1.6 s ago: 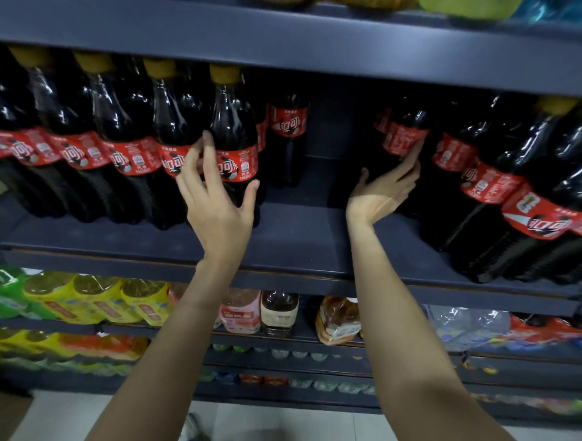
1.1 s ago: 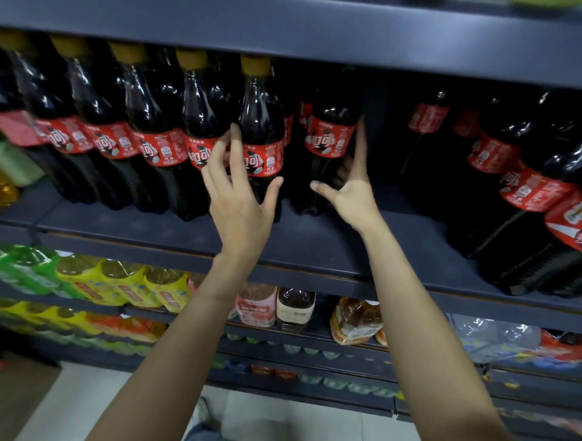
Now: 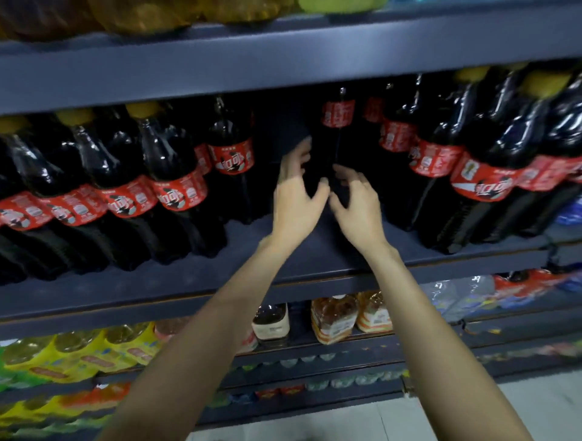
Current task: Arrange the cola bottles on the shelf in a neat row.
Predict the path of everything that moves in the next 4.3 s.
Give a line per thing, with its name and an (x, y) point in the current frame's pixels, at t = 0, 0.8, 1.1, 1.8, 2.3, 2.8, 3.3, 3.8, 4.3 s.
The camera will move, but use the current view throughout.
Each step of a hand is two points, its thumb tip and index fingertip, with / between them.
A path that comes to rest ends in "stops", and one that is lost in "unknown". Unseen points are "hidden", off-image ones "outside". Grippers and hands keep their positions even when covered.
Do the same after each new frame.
cola bottle with red label: (337, 116) (321, 160) (272, 187) (230, 183) stops
cola bottle with red label: (435, 156) (435, 156) (435, 156) (435, 156) (431, 159) (370, 169) (302, 127) (284, 113) hidden
cola bottle with red label: (485, 180) (485, 180) (485, 180) (485, 180) (479, 181) (425, 186) (342, 144) (339, 133) (284, 128)
left hand: (321, 178)/(305, 139) (343, 182)/(295, 145) (283, 198)/(241, 174) (285, 212)/(284, 191) (429, 195)/(404, 146) (377, 201)/(340, 158) (309, 156)/(283, 121) (296, 147)/(270, 121) (286, 207)/(291, 182)
right hand: (331, 192)/(336, 164) (336, 204)/(347, 154) (268, 219)/(289, 159) (284, 227)/(280, 196) (459, 218)/(526, 184) (405, 218)/(465, 168) (332, 177)/(367, 129) (329, 166)/(363, 117) (282, 169)/(299, 136)

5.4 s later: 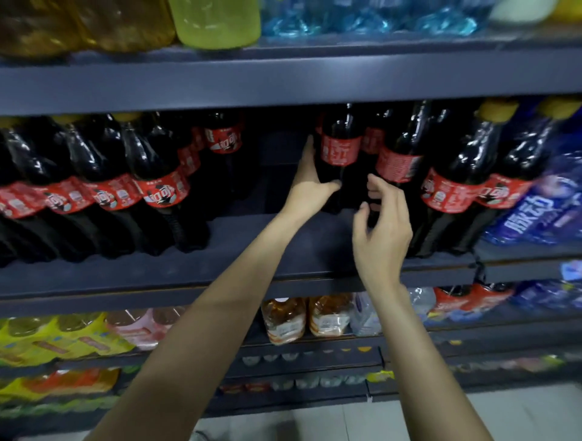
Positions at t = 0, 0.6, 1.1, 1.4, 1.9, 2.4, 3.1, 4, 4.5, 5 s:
cola bottle with red label: (340, 150) (296, 174) (226, 158) (223, 162) (164, 188) stops
cola bottle with red label: (450, 193) (444, 192) (308, 164) (269, 171) (219, 185) stops
cola bottle with red label: (398, 165) (398, 165) (398, 165) (398, 165) (398, 165) (398, 165) (401, 165) (333, 156) (331, 154) (332, 161)
cola bottle with red label: hidden (334, 124) (334, 124) (334, 124) (334, 124) (334, 124) (334, 124) (291, 138) (274, 130) (264, 120)
left hand: (339, 185)/(310, 139) (317, 194)/(269, 166) (250, 172)/(200, 156) (242, 204)/(213, 170) (216, 218)/(149, 184) (218, 221)/(157, 185) (319, 182)/(300, 149) (308, 165)/(267, 136) (290, 161)/(252, 129) (260, 156)/(243, 124)
right hand: (368, 203)/(374, 176) (410, 208)/(477, 189) (293, 193)/(331, 149) (258, 202)/(286, 153) (215, 222)/(248, 165) (209, 227)/(238, 171) (360, 190)/(431, 160) (314, 190)/(353, 137) (315, 189)/(349, 131) (318, 194)/(352, 137)

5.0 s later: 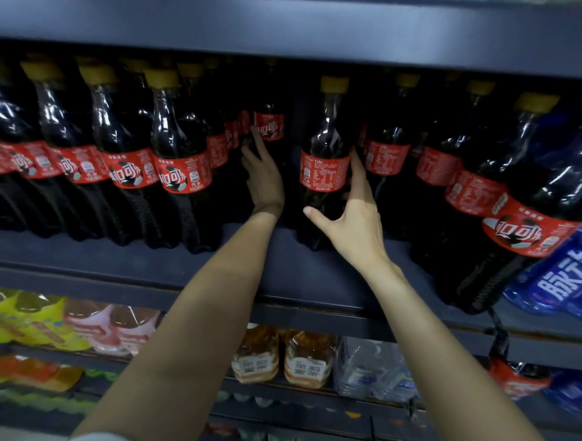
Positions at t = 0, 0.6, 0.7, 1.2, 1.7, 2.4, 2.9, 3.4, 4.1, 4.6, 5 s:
cola bottle with red label: (325, 171) (322, 169) (306, 162) (266, 143) (258, 140) (254, 140) (254, 140) hidden hidden hidden hidden
cola bottle with red label: (267, 126) (256, 121) (256, 121) hidden hidden hidden hidden hidden hidden hidden hidden
cola bottle with red label: (386, 157) (386, 157) (386, 157) (386, 157) (386, 157) (385, 156) (287, 152) (248, 154) stops
cola bottle with red label: (527, 227) (527, 227) (527, 227) (527, 227) (527, 227) (527, 227) (527, 227) (527, 227) (527, 227) (573, 257) (516, 249)
cola bottle with red label: (475, 193) (475, 193) (475, 193) (475, 193) (475, 193) (475, 193) (475, 193) (475, 193) (475, 193) (482, 195) (419, 209)
left hand: (260, 165)/(246, 128) (270, 191)/(262, 156) (237, 191)/(234, 163) (208, 195)/(151, 155) (199, 199)/(149, 161) (355, 197)/(360, 159) (252, 207)/(257, 175) (190, 214)/(158, 162) (466, 223)/(441, 176) (523, 215)/(436, 162) (451, 226)/(389, 172)
right hand: (306, 208)/(353, 148) (290, 197)/(349, 157) (281, 192)/(329, 154) (252, 178)/(282, 140) (247, 182)/(282, 150) (367, 210)/(404, 161) (266, 181)/(308, 146) (237, 189)/(274, 144) (528, 254)/outside (519, 266)/outside (481, 270)/(572, 221)

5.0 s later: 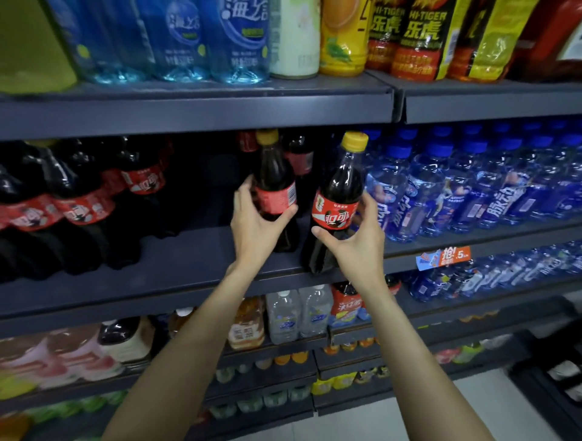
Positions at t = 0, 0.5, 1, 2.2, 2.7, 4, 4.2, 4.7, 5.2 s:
cola bottle with red label: (334, 211) (214, 199) (213, 196) (204, 162) (191, 141) hidden hidden hidden hidden
cola bottle with red label: (276, 197) (134, 220) (144, 217) (132, 203) stops
cola bottle with red label: (248, 141) (248, 141) (248, 141) (248, 141) (248, 141) (191, 171) (195, 184) (183, 159) (179, 160)
left hand: (295, 205)/(253, 175) (164, 214)/(101, 209) (173, 250)/(124, 223) (163, 229)/(101, 213) (162, 231)/(105, 211) (156, 235)/(116, 201) stops
right hand: (312, 229)/(353, 189) (194, 222)/(225, 175) (195, 220)/(225, 173) (197, 191)/(220, 155) (189, 169)/(209, 141) (192, 199)/(208, 150) (187, 216)/(215, 165) (184, 189)/(205, 155) (246, 197)/(255, 175)

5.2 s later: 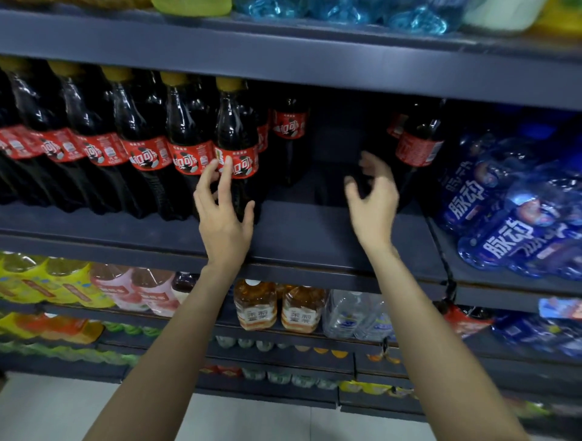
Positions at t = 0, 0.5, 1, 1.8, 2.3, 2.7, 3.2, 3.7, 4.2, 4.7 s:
cola bottle with red label: (417, 149) (402, 151) (316, 158) (287, 142) (287, 142) (287, 142) hidden hidden hidden hidden
cola bottle with red label: (397, 125) (397, 125) (397, 125) (397, 125) (403, 126) (338, 165) (282, 165) stops
left hand: (248, 197)/(224, 159) (253, 195)/(229, 162) (317, 205)/(289, 159) (300, 200)/(273, 163) (295, 197)/(272, 162) (330, 217)/(305, 172) (297, 215)/(264, 181) (254, 211)/(236, 184) (250, 199)/(216, 172) (225, 196)/(187, 172)
right hand: (349, 179)/(365, 156) (371, 171)/(415, 147) (311, 183)/(334, 141) (324, 169)/(335, 143) (375, 151)/(421, 129) (320, 204)/(337, 159) (274, 198)/(306, 159) (275, 201)/(304, 163) (265, 198)/(301, 162) (265, 202)/(320, 161)

